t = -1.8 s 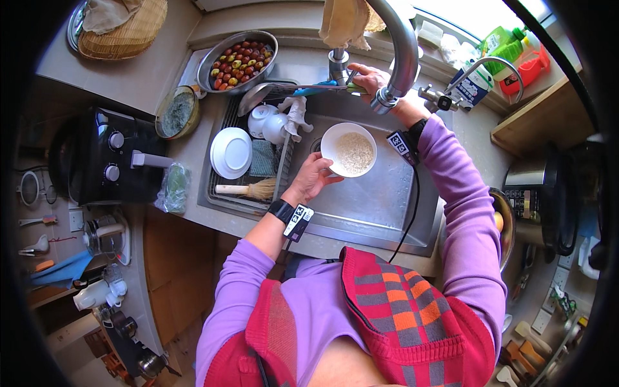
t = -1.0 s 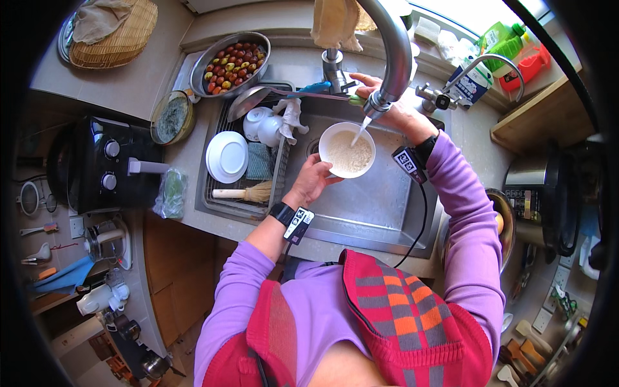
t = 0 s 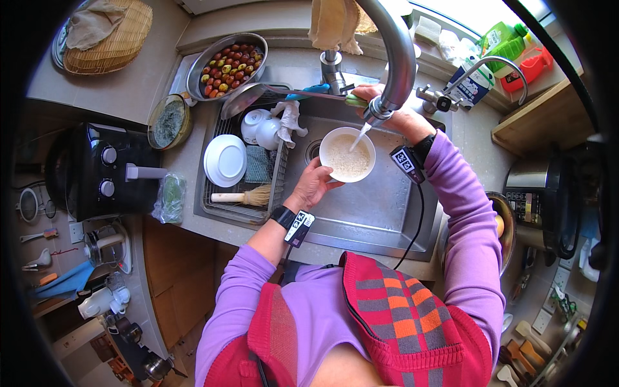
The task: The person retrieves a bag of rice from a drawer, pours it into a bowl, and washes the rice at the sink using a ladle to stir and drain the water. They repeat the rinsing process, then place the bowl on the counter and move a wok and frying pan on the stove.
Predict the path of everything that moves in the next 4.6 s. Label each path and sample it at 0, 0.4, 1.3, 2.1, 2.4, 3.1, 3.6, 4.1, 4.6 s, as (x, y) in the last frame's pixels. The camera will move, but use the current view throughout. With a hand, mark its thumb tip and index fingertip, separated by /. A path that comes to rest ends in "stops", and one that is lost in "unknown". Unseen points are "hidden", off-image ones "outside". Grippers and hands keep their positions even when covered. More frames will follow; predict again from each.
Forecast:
white rice bowl: (347, 154) (347, 155) (349, 155) (352, 155) (354, 155) (352, 181) (361, 200) (360, 201) (349, 185)
steel ladle with green handle: (293, 93) (293, 89) (293, 86) (295, 78) (306, 70) (415, 186) (426, 215) (423, 216) (379, 226)
main faucet lever: (347, 88) (347, 88) (347, 88) (347, 82) (348, 75) stops
right hand: (362, 113)/(357, 103) (358, 107)/(356, 100) (356, 109)/(357, 100) (352, 94)/(352, 87) (358, 106)/(361, 101) (412, 239)/(414, 236) (412, 263)/(413, 256) (408, 264)/(411, 257) (398, 269)/(405, 247)

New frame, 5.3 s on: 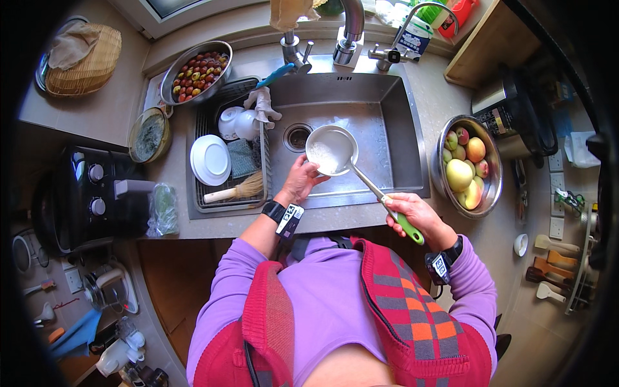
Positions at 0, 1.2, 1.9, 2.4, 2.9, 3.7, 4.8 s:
white rice bowl: (331, 151) (330, 148) (332, 146) (328, 144) (324, 141) (310, 143) (308, 142)
steel ladle with green handle: (367, 181) (366, 181) (367, 160) (366, 173) (364, 160) hidden (395, 164)
left hand: (317, 164)/(317, 154) (316, 162)/(316, 152) (318, 159)/(317, 148) (315, 158)/(312, 146) (311, 155)/(307, 142) (300, 159)/(288, 142) (303, 155)/(287, 139)
right hand: (388, 200)/(387, 208) (389, 199)/(383, 204) (387, 201)/(389, 180) (385, 201)/(378, 199) (388, 210)/(387, 188) unknown

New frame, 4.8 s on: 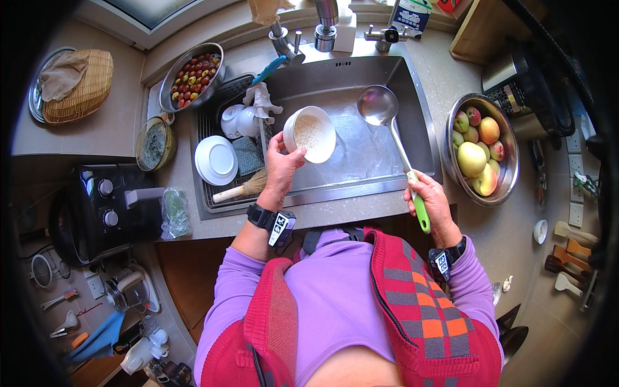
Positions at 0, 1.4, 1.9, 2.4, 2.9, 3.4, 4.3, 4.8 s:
white rice bowl: (309, 134) (304, 131) (301, 128) (296, 129) (292, 137) (296, 142) (405, 75) (423, 61)
steel ladle with green handle: (400, 151) (396, 152) (395, 154) (395, 160) (394, 167) (393, 185) (518, 192) (523, 223)
left hand: (305, 148)/(288, 133) (305, 144)/(285, 126) (303, 143)/(282, 122) (299, 143)/(276, 121) (297, 150)/(273, 125) (296, 152)/(277, 131) (384, 81)/(383, 75) (410, 67)/(408, 68)

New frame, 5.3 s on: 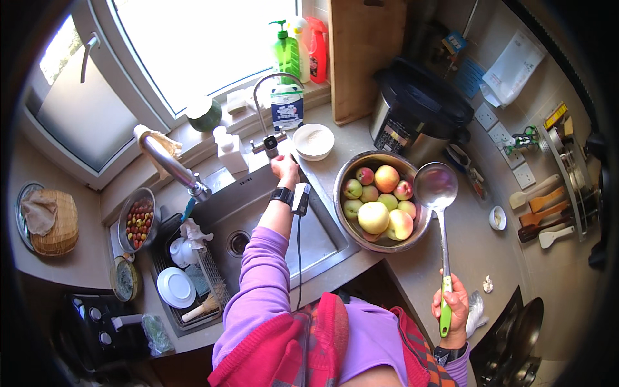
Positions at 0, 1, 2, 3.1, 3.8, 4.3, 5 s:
white rice bowl: (313, 141) (313, 141) (313, 141) (313, 142) (306, 151) (278, 186) (321, 263)
steel ladle with green handle: (443, 239) (436, 238) (433, 239) (428, 239) (424, 241) (420, 243) (412, 312)
left hand: (288, 153)/(284, 157) (262, 155)/(255, 147) (260, 148)/(262, 153) (301, 149)/(302, 154) (297, 159)/(297, 160) (270, 195)/(259, 195) (298, 268)/(298, 254)
right hand: (448, 293)/(444, 272) (441, 292)/(437, 271) (439, 292)/(434, 271) (436, 289)/(431, 270) unknown

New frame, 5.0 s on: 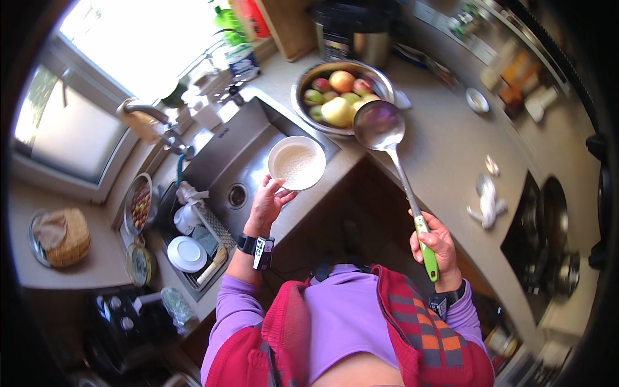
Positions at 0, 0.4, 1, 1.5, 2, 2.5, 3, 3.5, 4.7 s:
white rice bowl: (297, 163) (413, 222) (502, 335) (524, 346) (534, 339) stops
steel ladle with green handle: (403, 181) (466, 274) (489, 377) (509, 371) (518, 362) (521, 357) (521, 354) (524, 353) (533, 349)
left hand: (281, 179)/(281, 170) (382, 216)/(388, 206) (494, 320)/(493, 315) (519, 335)/(517, 334) (527, 331)/(525, 330) (527, 329)/(528, 327) (528, 328)/(527, 324) (517, 327)/(516, 323) (411, 293)/(407, 282)
right hand: (425, 234)/(414, 212) (448, 320)/(449, 296) outside outside/(489, 385) (498, 376)/(503, 376) (504, 372)/(509, 370) (506, 369)/(511, 367) (512, 367)/(518, 366) (541, 272)/(529, 266)

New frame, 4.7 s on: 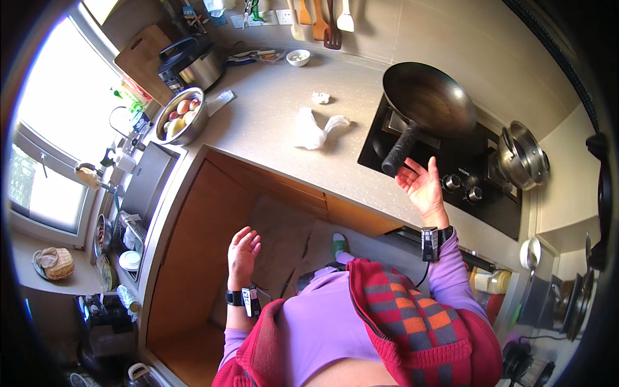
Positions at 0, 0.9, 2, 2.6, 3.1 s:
black wok: (428, 100) (426, 99) (248, 84) (240, 81) (235, 79)
left hand: (249, 234)/(248, 227) (225, 168)/(227, 166) (181, 146)/(188, 143) (174, 149)/(180, 147) (170, 151)/(175, 149)
right hand: (434, 158)/(408, 161) (417, 142)/(413, 140) (269, 136)/(265, 137) (256, 128)/(255, 129) (251, 128)/(251, 130)

